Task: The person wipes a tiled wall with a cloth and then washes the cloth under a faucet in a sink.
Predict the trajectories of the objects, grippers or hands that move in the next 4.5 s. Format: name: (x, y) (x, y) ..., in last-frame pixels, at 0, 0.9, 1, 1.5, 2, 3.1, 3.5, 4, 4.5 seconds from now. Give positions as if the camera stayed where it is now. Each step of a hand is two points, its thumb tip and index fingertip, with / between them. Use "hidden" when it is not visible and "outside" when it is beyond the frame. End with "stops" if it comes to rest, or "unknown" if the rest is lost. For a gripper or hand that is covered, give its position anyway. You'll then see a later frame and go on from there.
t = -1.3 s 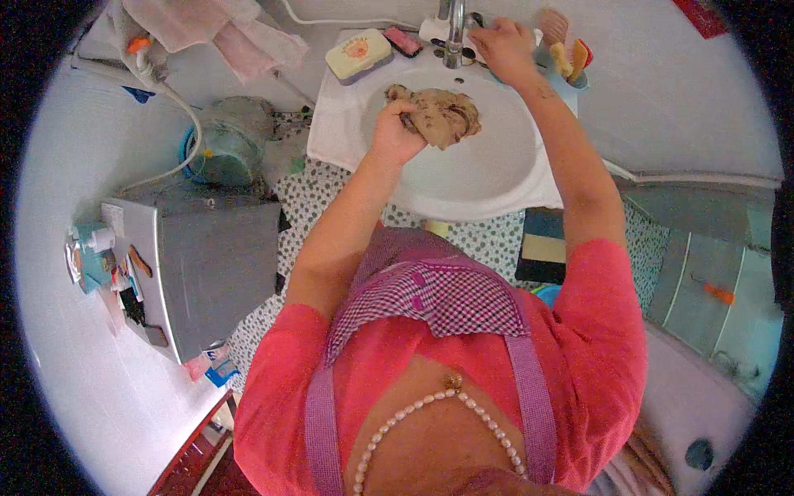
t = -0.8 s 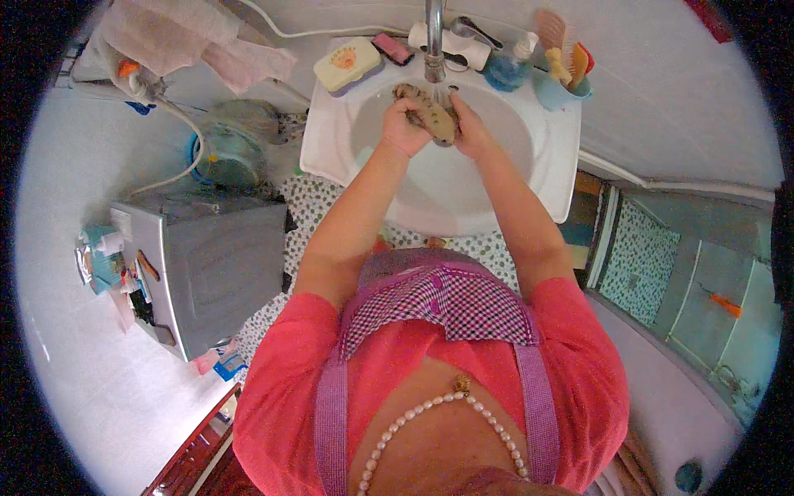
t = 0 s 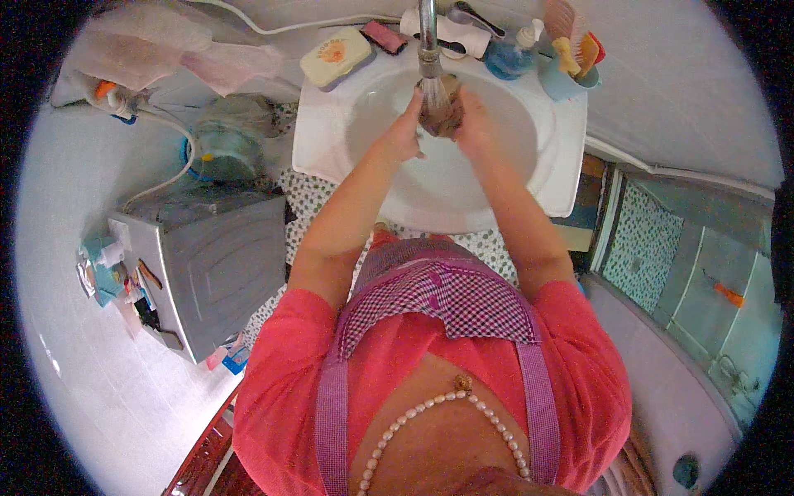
brown patterned cloth: (439, 107) (420, 112) (449, 96) (441, 99) (431, 87) (456, 103) (439, 145) (322, 117) (326, 122)
dark metal faucet lever: (476, 17) (476, 17) (476, 17) (476, 17) (473, 11) (462, 12) (452, 13) stops
left hand: (414, 91)/(429, 106) (417, 88)/(430, 94) (436, 98)/(439, 100) (451, 126)/(421, 83) (440, 89)/(445, 78) (449, 103)/(444, 96) (427, 150)/(424, 143) (338, 146)/(327, 113) (419, 66)/(429, 71)
right hand: (459, 90)/(449, 91) (434, 96)/(416, 97) (452, 79)/(434, 81) (460, 73)/(432, 73) (476, 40)/(473, 13) (455, 98)/(457, 84) (432, 147)/(436, 129) (444, 102)/(442, 80) (471, 48)/(473, 37)

